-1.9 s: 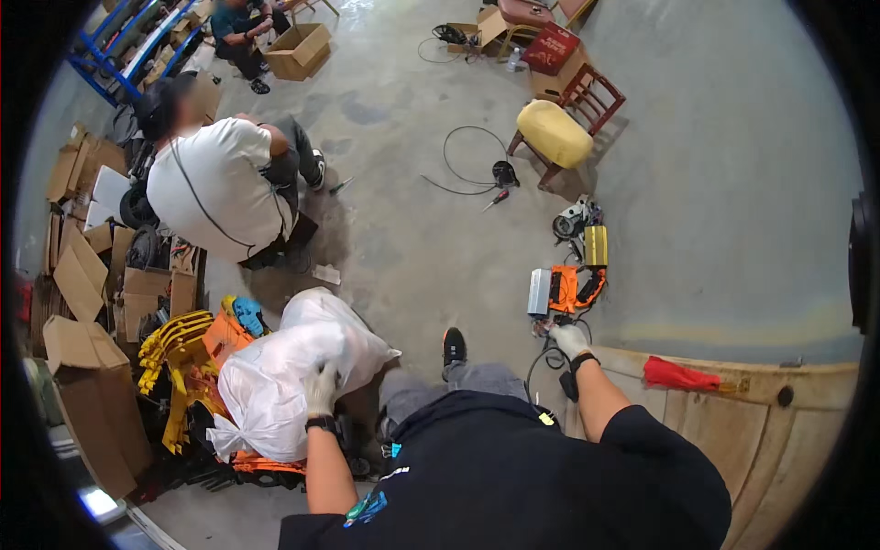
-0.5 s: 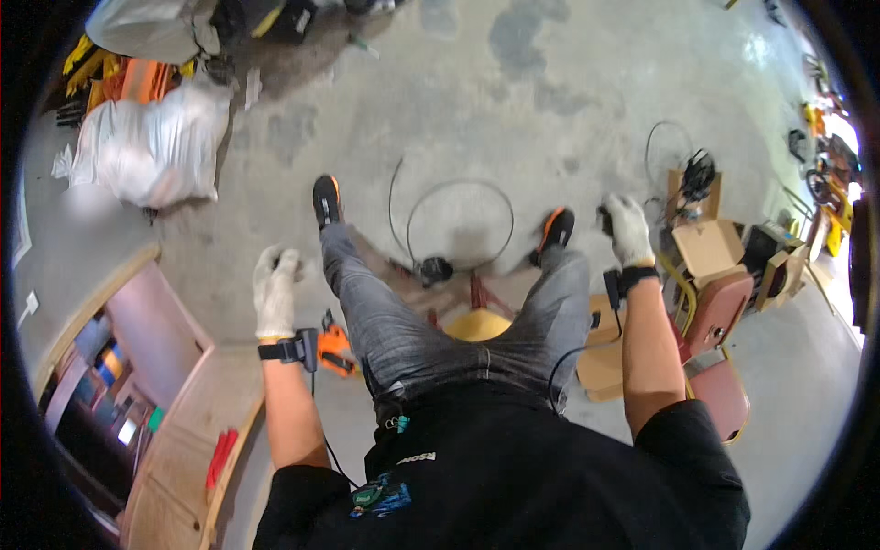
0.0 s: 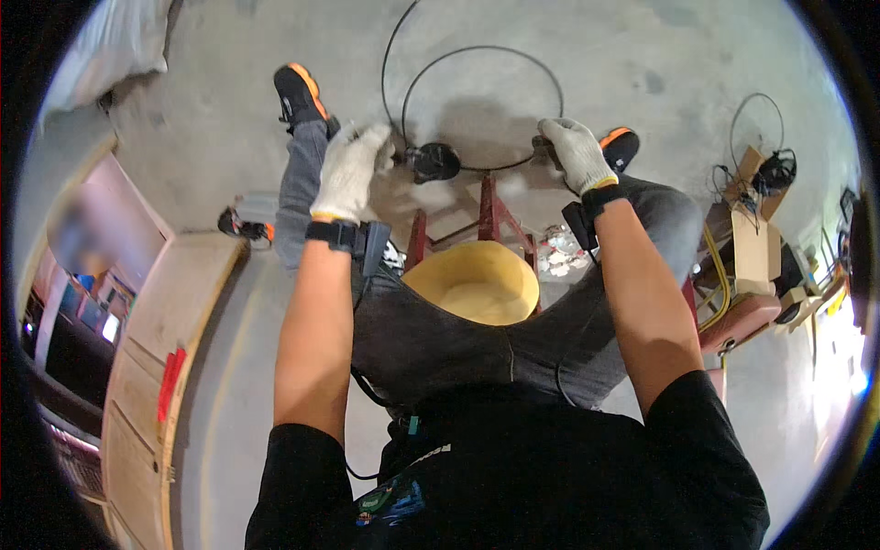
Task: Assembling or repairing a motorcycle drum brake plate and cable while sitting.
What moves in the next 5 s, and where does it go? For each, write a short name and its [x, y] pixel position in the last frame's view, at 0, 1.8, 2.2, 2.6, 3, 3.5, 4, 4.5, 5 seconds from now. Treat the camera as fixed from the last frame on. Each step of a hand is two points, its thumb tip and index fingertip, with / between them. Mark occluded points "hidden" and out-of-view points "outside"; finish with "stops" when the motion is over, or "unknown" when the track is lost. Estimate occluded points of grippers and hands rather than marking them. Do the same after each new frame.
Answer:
small black drum brake plate with cable bracket: [435, 162] [433, 164] [443, 167] [407, 178] [344, 291] [346, 347] [370, 347] [383, 355] [367, 361]
looped black brake cable: [474, 69] [452, 73] [439, 79] [391, 144] [444, 257] [449, 282] [336, 224] stops
metal coil spring: hidden hidden hidden [398, 123] [342, 210] [341, 273] [355, 277] [371, 282] [388, 287]
left hand: [382, 126]/[386, 130] [246, 197]/[256, 177] [240, 205]/[240, 185] [296, 172]/[304, 153] [349, 290]/[335, 242] [370, 309]/[341, 262] [416, 292]/[379, 278] [423, 297]/[365, 275] [406, 308]/[358, 297]
right hand: [547, 121]/[538, 134] [456, 160]/[455, 138] [457, 156]/[465, 144] [440, 144]/[440, 123] [416, 216]/[404, 192] [376, 256]/[357, 227] [398, 287]/[382, 253] [409, 289]/[392, 244] [400, 289]/[373, 273]

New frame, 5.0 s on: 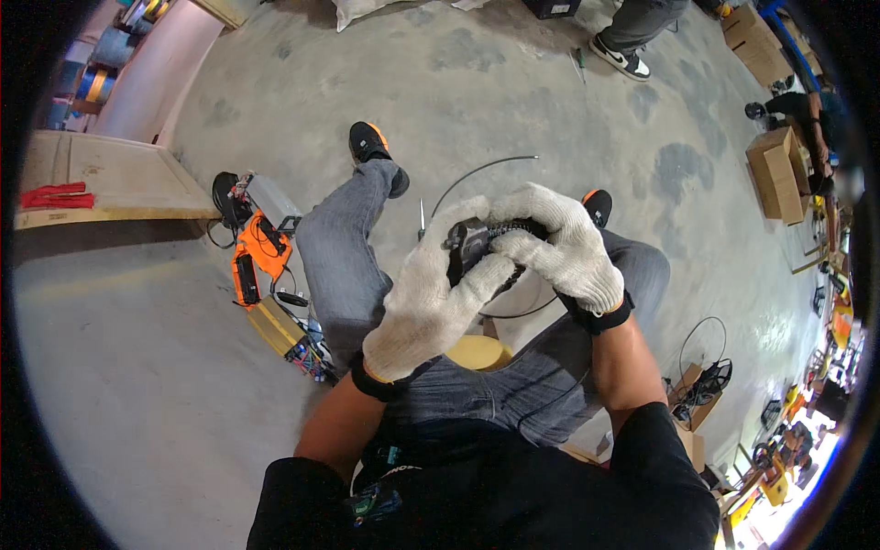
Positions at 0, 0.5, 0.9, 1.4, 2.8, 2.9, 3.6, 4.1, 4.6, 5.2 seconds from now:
small black drum brake plate with cable bracket: [481, 247] [490, 259] [478, 248] [457, 252] [483, 256] [485, 253] [475, 240] [456, 241] [450, 240] [429, 239]
looped black brake cable: [470, 173] [462, 183] [452, 178] [481, 171] [536, 317] [540, 319] [533, 318] [530, 316] [523, 315] [518, 313]
metal coil spring: [512, 224] [503, 230] [496, 235] [488, 241] hidden hidden [474, 207] [454, 201] [447, 199] [412, 193]
left hand: [504, 263]/[489, 202] [518, 301]/[528, 286] [514, 297]/[516, 283] [469, 270]/[471, 234] [485, 274]/[471, 227] [486, 271]/[477, 233] [460, 240]/[451, 212] [433, 227]/[425, 201] [429, 223]/[405, 181] [395, 225]/[382, 185]
right hand: [500, 248]/[489, 214] [550, 295]/[554, 267] [541, 298]/[547, 269] [499, 259]/[497, 232] [513, 227]/[510, 227] [517, 206]/[505, 212] [536, 191]/[514, 178] [529, 218]/[515, 206] [524, 213]/[518, 205] [531, 213]/[522, 204]

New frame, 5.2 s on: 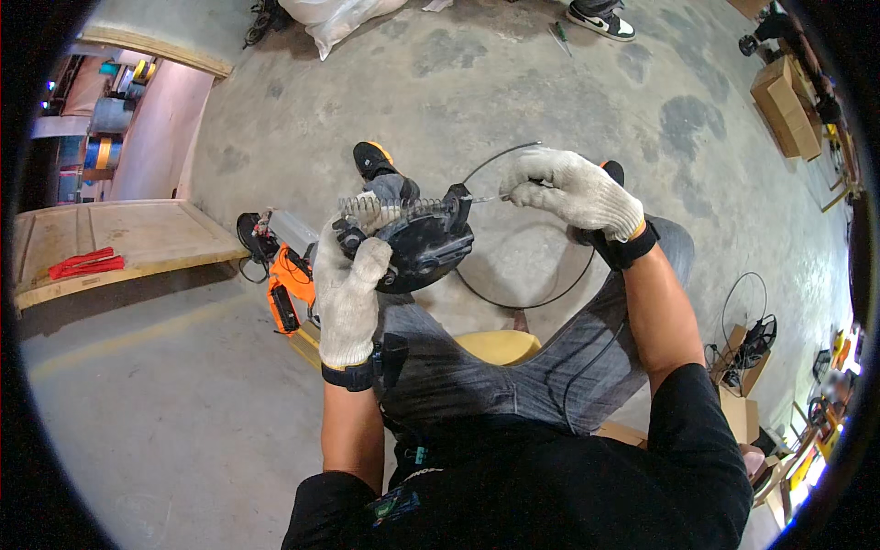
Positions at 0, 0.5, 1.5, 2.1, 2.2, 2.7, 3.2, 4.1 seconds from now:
small black drum brake plate with cable bracket: [419, 247] [403, 251] [377, 225] [435, 254] [436, 254] [432, 252] [424, 233] [425, 258]
looped black brake cable: [523, 304] [519, 305] [539, 172] [479, 149] stops
metal coil spring: [395, 208] [387, 214] [360, 207] [429, 209] [427, 209] [533, 218] hidden hidden
left hand: [381, 241]/[369, 205] [375, 251]/[359, 210] [351, 242]/[333, 206] [434, 246]/[432, 217] [440, 252]/[438, 223] [433, 248]/[431, 220] [448, 244]/[435, 210] [441, 236]/[429, 215]
right hand: [521, 202]/[512, 194] [529, 191]/[519, 184] [500, 226]/[493, 217] [455, 221]/[444, 191] [442, 223]/[433, 197] [525, 223]/[532, 219] [480, 227]/[484, 223] [498, 234]/[508, 229]

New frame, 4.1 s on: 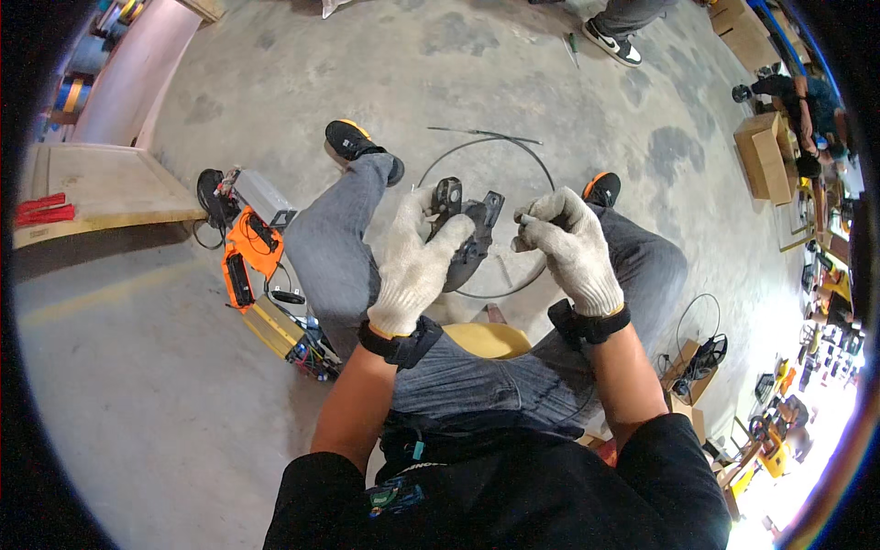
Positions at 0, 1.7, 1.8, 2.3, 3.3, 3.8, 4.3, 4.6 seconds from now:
small black drum brake plate with cable bracket: [465, 241] [494, 195] [491, 198] [485, 212] stops
large black drum brake plate with long lever arm: hidden hidden hidden [315, 305] [347, 305] [337, 305] [251, 265] [330, 247]
small metal cable fitting: [520, 217] [556, 214] [555, 213] hidden hidden hidden hidden hidden
left hand: [466, 219]/[450, 195] [491, 212]/[481, 213] [495, 209]/[486, 211] [519, 55]/[516, 56] [345, 311]/[345, 326] [333, 310]/[328, 319] [258, 281]/[230, 271] [319, 260]/[277, 255]
right hand: [527, 226]/[536, 222] [558, 194]/[557, 194] [557, 191]/[557, 191] [561, 202]/[555, 184] [508, 244]/[515, 246] [509, 238]/[509, 233] [473, 186]/[463, 180] [431, 249]/[387, 255]

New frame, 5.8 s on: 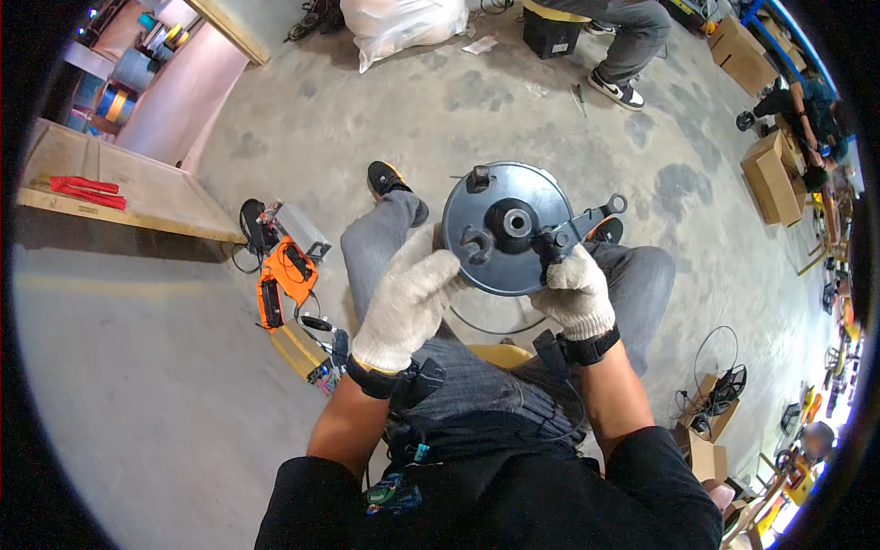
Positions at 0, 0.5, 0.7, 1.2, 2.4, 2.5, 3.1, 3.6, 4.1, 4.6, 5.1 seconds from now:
large black drum brake plate with long lever arm: [507, 228] [495, 251] [483, 258] [471, 256] [452, 243] [452, 241] [450, 240] [426, 231] [411, 224] [418, 217] [420, 222]
small metal cable fitting: hidden hidden hidden hidden [550, 240] [549, 240] [553, 240] [586, 233] [589, 236] [568, 237] [546, 250]
left hand: [446, 249]/[469, 219] [436, 232]/[461, 214] [433, 234]/[456, 217] [426, 237]/[449, 217] [415, 238]/[414, 215] [415, 237]/[414, 216] [406, 234]/[416, 214] [375, 229]/[393, 204] [367, 221]/[379, 204] [388, 211]/[398, 206] [401, 225]/[407, 219]
right hand: [545, 277]/[526, 211] [535, 298]/[509, 220] [514, 307]/[492, 235] [517, 300]/[499, 242] [552, 248]/[543, 224] [552, 249]/[542, 224] [554, 247]/[538, 229] [600, 222]/[593, 209] [604, 223]/[596, 217] [574, 240]/[565, 231] [554, 248]/[544, 243]

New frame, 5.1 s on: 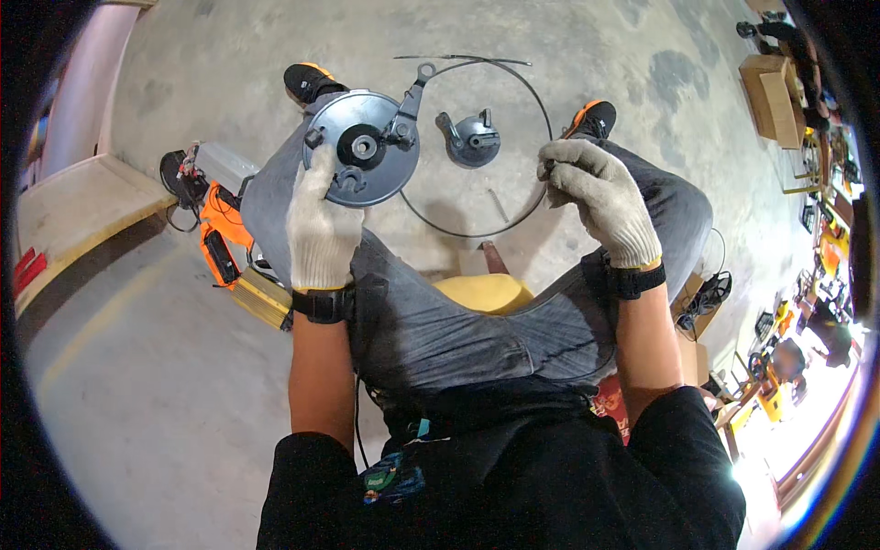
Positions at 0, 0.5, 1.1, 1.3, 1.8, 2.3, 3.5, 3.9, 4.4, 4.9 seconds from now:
large black drum brake plate with long lever arm: [360, 147] [375, 150] [386, 149] [391, 149] [394, 150] [401, 153] [410, 154] [401, 148] stops
small metal cable fitting: [547, 168] [523, 172] [518, 180] [517, 180] [522, 176] [515, 166] [512, 169] [514, 169] [513, 178] [519, 179]
left hand: [334, 157]/[342, 141] [335, 148]/[345, 126] [340, 142]/[358, 124] [346, 141]/[363, 126] [349, 140]/[362, 125] [362, 145]/[374, 122] [381, 161]/[388, 137] [371, 155]/[380, 132] [372, 159]/[375, 126] [370, 154]/[381, 135]
right hand: [560, 168]/[543, 156] [531, 179]/[521, 159] [519, 196]/[500, 168] [518, 195]/[501, 164] [517, 193]/[505, 162] [524, 180]/[511, 157] [517, 186]/[507, 167] [524, 181]/[512, 163] [518, 198]/[500, 167] [517, 198]/[502, 169]

